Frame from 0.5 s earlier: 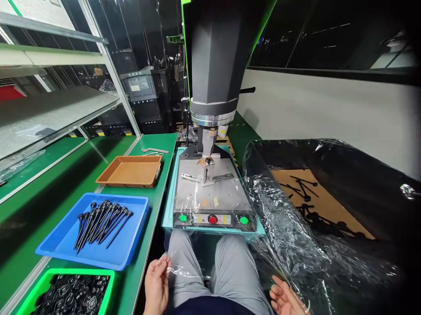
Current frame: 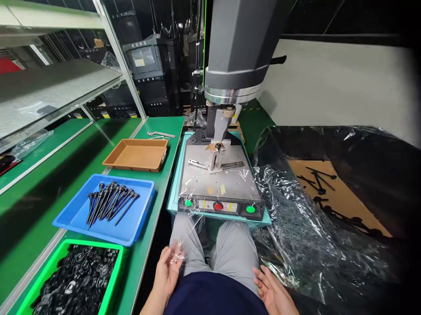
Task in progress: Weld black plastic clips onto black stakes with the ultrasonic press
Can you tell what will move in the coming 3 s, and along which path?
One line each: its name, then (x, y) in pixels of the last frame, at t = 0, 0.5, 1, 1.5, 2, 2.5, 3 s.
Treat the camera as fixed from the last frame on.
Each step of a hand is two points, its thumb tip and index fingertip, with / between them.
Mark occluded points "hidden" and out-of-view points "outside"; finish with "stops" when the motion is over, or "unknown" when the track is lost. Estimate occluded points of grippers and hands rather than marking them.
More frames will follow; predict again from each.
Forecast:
clear plastic film sheet: (217, 247) (201, 235) stops
black plastic stake: (217, 155) (217, 155) (216, 153) (220, 151) (219, 195) (210, 199) (203, 201)
left hand: (171, 248)/(169, 249) (171, 241)/(170, 239) unknown
right hand: (264, 269)/(261, 267) (226, 238)/(223, 235) (218, 149)/(217, 144) (224, 146)/(222, 143) (230, 183)/(223, 180) (211, 197)/(207, 191) (198, 200)/(201, 198)

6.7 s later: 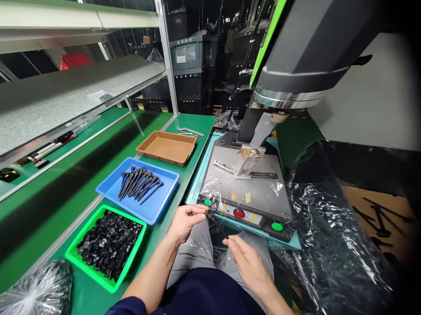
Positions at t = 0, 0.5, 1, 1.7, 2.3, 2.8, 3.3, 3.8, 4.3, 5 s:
clear plastic film sheet: (217, 241) (217, 241) (217, 241) (217, 241) (217, 241) (217, 241) (217, 241) (217, 241) (220, 211) (234, 193)
black plastic stake: (218, 227) (224, 231) (223, 230) (251, 212) (260, 159) (258, 158) (254, 158) stops
small black plastic clip: (208, 213) (215, 215) (216, 213) (247, 198) hidden hidden hidden hidden hidden hidden
left hand: (206, 217)/(205, 213) (214, 219)/(212, 214) (216, 216)/(211, 216) (249, 200)/(244, 193) (255, 152)/(250, 147) (257, 150)/(256, 147) (254, 148)/(253, 148) (220, 148)/(217, 145) (206, 177)/(198, 171) (217, 158)/(211, 159)
right hand: (229, 240)/(224, 246) (235, 241)/(229, 251) (231, 243)/(224, 252) (256, 224)/(250, 216) (263, 238)/(257, 231) (259, 250)/(252, 243) (263, 248)/(254, 243) (278, 235)/(268, 229) (268, 182)/(265, 178) (292, 168)/(288, 169)

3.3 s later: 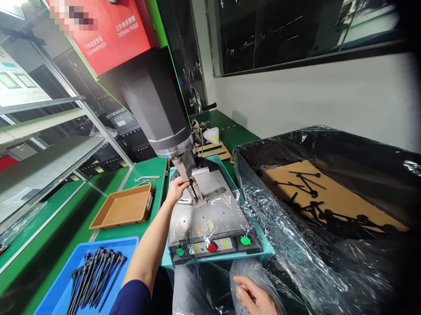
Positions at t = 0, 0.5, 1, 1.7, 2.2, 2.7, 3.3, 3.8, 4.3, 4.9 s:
clear plastic film sheet: (207, 271) (207, 271) (203, 254) (200, 228) (199, 200) (202, 197) (205, 203) (203, 197) (206, 200) (202, 201)
left hand: (189, 183)/(190, 183) (166, 194)/(164, 191) (171, 224)/(164, 220) (164, 206)/(161, 208) (166, 173)/(163, 176) (167, 172)/(164, 168) (170, 186)/(172, 189) (164, 176)/(164, 180) unknown
right hand: (238, 286)/(233, 283) (240, 261)/(236, 257) (218, 203)/(216, 200) (222, 187)/(221, 187) (221, 161)/(219, 158) (221, 166)/(221, 164) (221, 166)/(221, 164) (223, 166)/(222, 164) (223, 166)/(221, 161) (190, 194)/(185, 184)

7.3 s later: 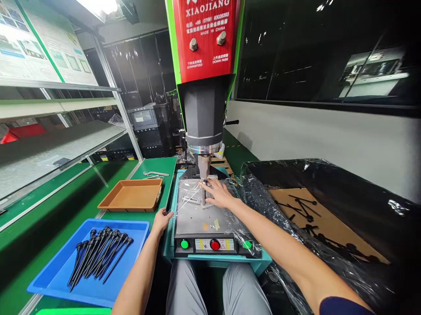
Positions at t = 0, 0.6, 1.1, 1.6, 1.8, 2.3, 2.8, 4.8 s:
clear plastic film sheet: (210, 207) (212, 209) (212, 209) (212, 209) (212, 209) (214, 212) (216, 216) (220, 295)
left hand: (173, 213)/(167, 209) (169, 230)/(168, 228) (183, 242)/(180, 253) (182, 243)/(178, 254) (180, 250)/(176, 262) (193, 236)/(193, 240) (183, 210)/(184, 212) outside

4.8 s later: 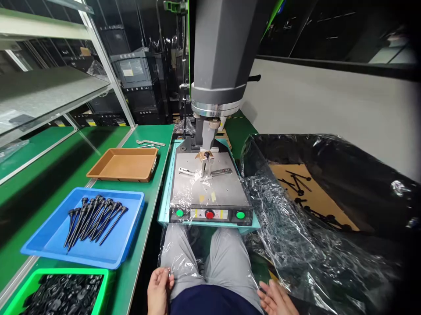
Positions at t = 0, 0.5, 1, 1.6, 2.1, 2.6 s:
clear plastic film sheet: (210, 254) (195, 234) stops
black plastic stake: (205, 164) (205, 164) (205, 163) (212, 187) (215, 206) (210, 208)
left hand: (170, 268)/(164, 268) (166, 267)/(155, 266) (168, 255)/(162, 250) (189, 227)/(189, 219) (211, 218)/(211, 219) (209, 220)/(214, 222)
right hand: (267, 282)/(266, 285) (219, 191)/(218, 195) (206, 154)/(205, 154) (221, 172)/(216, 170) (222, 199)/(216, 190) (209, 205)/(207, 198)

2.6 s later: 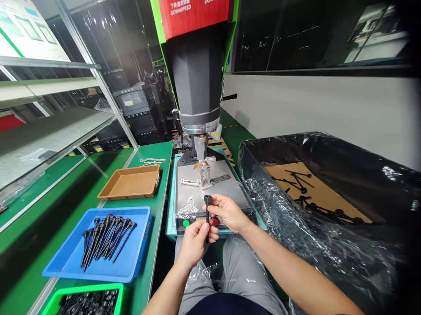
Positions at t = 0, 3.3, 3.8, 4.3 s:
black plastic stake: (207, 210) hidden hidden (234, 248)
small black plastic clip: hidden hidden (101, 273) (175, 252)
left hand: (209, 222)/(215, 225) (75, 313)/(81, 308) (102, 272)/(105, 270) (176, 259)/(174, 248)

